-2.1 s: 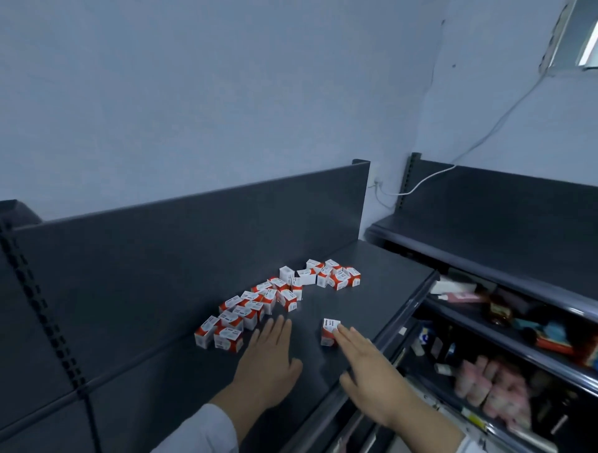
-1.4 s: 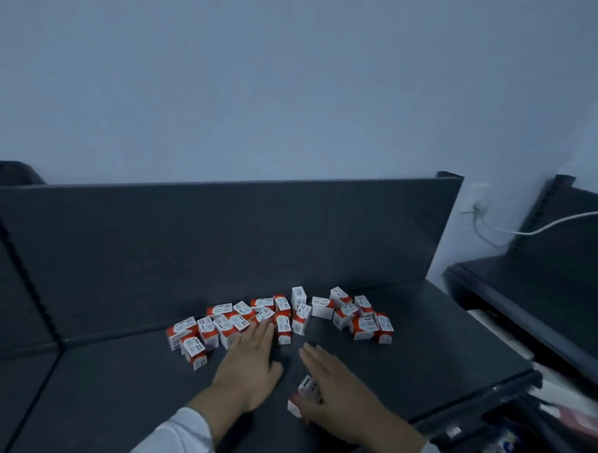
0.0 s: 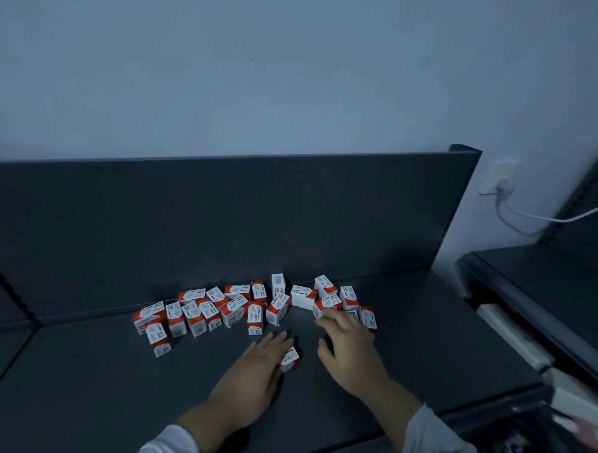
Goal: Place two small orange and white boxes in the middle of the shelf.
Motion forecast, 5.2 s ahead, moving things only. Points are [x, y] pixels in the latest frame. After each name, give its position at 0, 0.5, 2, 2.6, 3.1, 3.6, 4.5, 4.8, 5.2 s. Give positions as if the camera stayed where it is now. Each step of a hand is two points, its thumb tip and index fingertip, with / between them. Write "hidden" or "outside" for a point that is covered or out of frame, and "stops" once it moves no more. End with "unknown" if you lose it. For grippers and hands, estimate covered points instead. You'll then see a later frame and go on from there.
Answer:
stacked pair of small orange and white boxes: [290, 358] [288, 356] [232, 352] [230, 352] [229, 350] [229, 350] [179, 359] [86, 387] outside
stacked pair of small orange and white boxes: [255, 318] [255, 318] [255, 318] [255, 311] [283, 314] [277, 336] [236, 343] [139, 363] outside
left hand: [282, 359]/[294, 328] [282, 362]/[293, 330] [227, 368]/[226, 335] [227, 368]/[226, 335] [226, 363]/[224, 331] [226, 365]/[224, 329] [177, 378]/[166, 340] [75, 415]/[65, 379] outside
right hand: [320, 337]/[315, 319] [319, 349]/[313, 328] [279, 331]/[267, 308] [243, 315]/[262, 296] [292, 305]/[282, 305] [275, 342]/[274, 312] [235, 364]/[236, 328] [138, 389]/[134, 352] outside

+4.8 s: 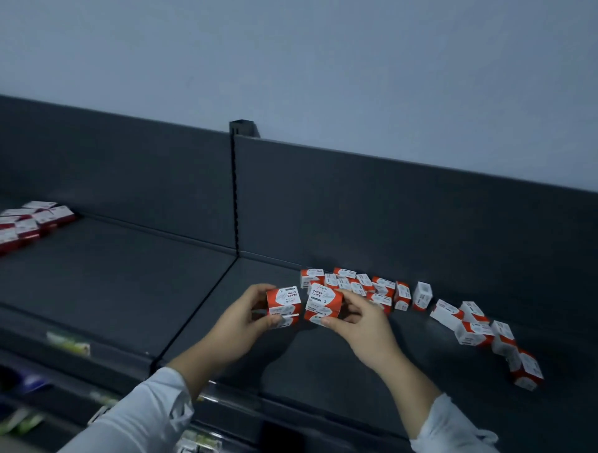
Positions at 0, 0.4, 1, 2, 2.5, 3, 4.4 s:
stacked pair of small orange and white boxes: [284, 305] [177, 296] [106, 278] [103, 262] [135, 237] [142, 230] [142, 234]
stacked pair of small orange and white boxes: [323, 304] [213, 296] [144, 279] [127, 269] [157, 243] [169, 238] [166, 240]
left hand: [277, 320]/[276, 293] [166, 308]/[171, 278] [95, 286]/[100, 259] [94, 269]/[99, 254] [128, 243]/[131, 231] [137, 235]/[137, 222] [215, 288]/[232, 258]
right hand: [320, 322]/[328, 294] [207, 315]/[217, 282] [137, 296]/[149, 265] [111, 279]/[129, 265] [142, 248]/[160, 243] [153, 243]/[173, 238] [245, 322]/[277, 295]

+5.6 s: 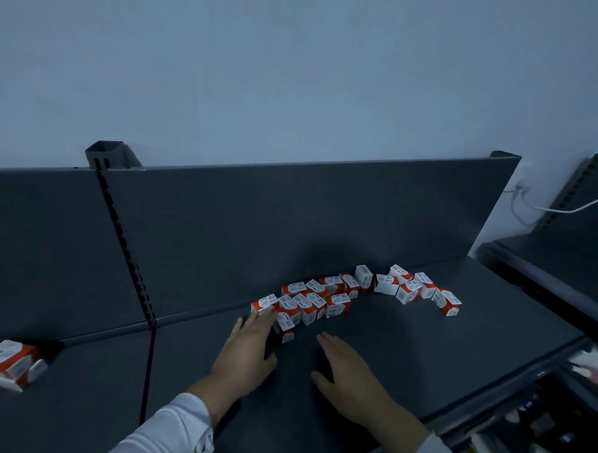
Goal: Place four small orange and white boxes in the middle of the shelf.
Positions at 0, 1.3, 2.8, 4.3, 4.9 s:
stacked pair of small orange and white boxes: [284, 327] [280, 340] [237, 345] [235, 341] [233, 351]
stacked pair of small orange and white boxes: hidden hidden [300, 312] [278, 334] [265, 358]
left hand: [272, 350]/[276, 304] [276, 344]/[274, 337] [244, 356]/[239, 332] [238, 351]/[228, 320] [237, 365]/[231, 334]
right hand: [311, 370]/[318, 328] [294, 325]/[290, 317] [304, 331]/[299, 309] [278, 336]/[273, 319] [265, 374]/[268, 338]

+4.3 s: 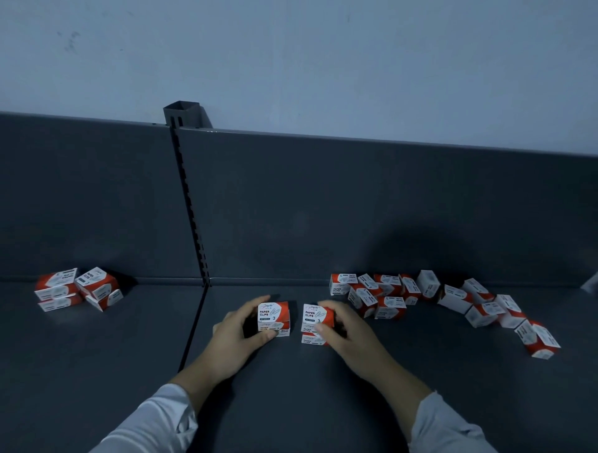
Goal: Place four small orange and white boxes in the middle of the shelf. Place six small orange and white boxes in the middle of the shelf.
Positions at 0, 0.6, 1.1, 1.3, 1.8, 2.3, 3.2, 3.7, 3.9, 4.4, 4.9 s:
stacked pair of small orange and white boxes: [274, 319] [274, 326] [225, 359] [196, 373] [73, 396] [17, 374] [54, 306] [51, 305] [50, 299] [42, 307] [42, 307]
stacked pair of small orange and white boxes: [317, 323] [306, 340] [269, 362] [242, 377] [124, 395] [58, 376] [92, 311] [95, 309] [88, 308] [80, 310] [80, 310]
left hand: [276, 328]/[271, 295] [271, 342]/[271, 310] [215, 383]/[215, 345] [180, 406]/[179, 364] [39, 442]/[43, 391] outside [36, 314]/[24, 302] [37, 318]/[17, 313] [24, 297]/[30, 296] [94, 330]/[108, 286] [257, 414]/[264, 350]
right hand: [317, 325]/[315, 306] [297, 359]/[307, 324] [262, 391]/[271, 351] [231, 413]/[241, 364] [100, 437]/[110, 382] [28, 404]/[44, 358] [58, 328]/[85, 297] [52, 337]/[91, 298] [44, 327]/[88, 304] [152, 355]/[177, 308] [282, 431]/[299, 367]

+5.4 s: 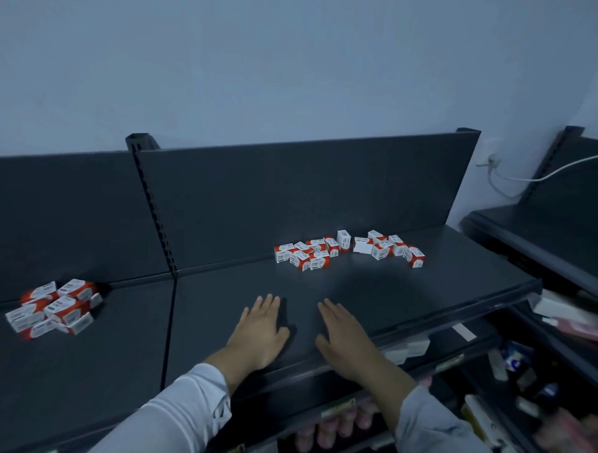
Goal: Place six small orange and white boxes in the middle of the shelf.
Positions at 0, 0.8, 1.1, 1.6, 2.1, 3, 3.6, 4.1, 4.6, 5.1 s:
stacked pair of small orange and white boxes: [300, 261] [300, 261] [300, 261] [308, 271] [310, 274] [267, 271] [264, 272] [263, 270] [264, 271] [257, 278]
stacked pair of small orange and white boxes: hidden [304, 249] [304, 249] [304, 249] [304, 249] [307, 249] [292, 272] [291, 264] [291, 269] [287, 272]
left hand: [284, 323]/[276, 291] [302, 271]/[299, 243] [297, 271]/[299, 242] [308, 271]/[305, 263] [300, 270]/[307, 266] [271, 272]/[264, 258] [267, 273]/[259, 256] [266, 273]/[258, 256] [265, 274]/[259, 257] [258, 287]/[254, 267]
right hand: [317, 331]/[321, 298] [333, 278]/[335, 255] [325, 266]/[323, 243] [329, 259]/[329, 254] [318, 259]/[318, 257] [311, 246]/[308, 244] [285, 249]/[281, 239] [293, 252]/[288, 251] [293, 275]/[286, 257] [289, 279]/[291, 260]

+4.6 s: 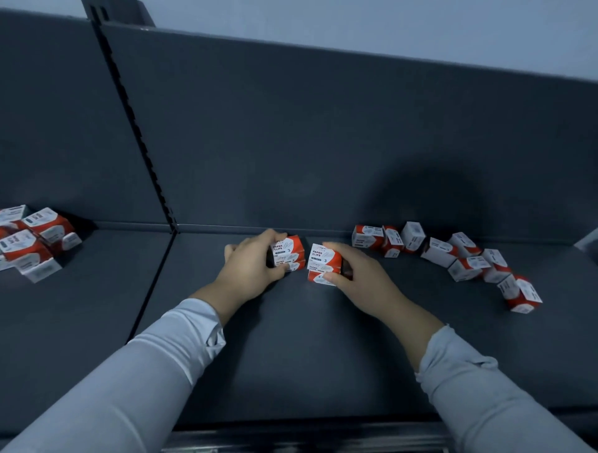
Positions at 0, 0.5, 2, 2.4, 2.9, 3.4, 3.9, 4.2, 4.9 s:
stacked pair of small orange and white boxes: [288, 253] [272, 267] outside outside outside outside outside outside outside
stacked pair of small orange and white boxes: [324, 263] [316, 273] outside outside outside outside outside outside outside
left hand: [286, 263]/[283, 236] [271, 283]/[271, 253] outside outside outside outside outside outside [112, 295]/[125, 238]
right hand: [325, 275]/[322, 246] [316, 287]/[326, 257] outside outside outside outside outside/[14, 257] outside [154, 320]/[191, 266]

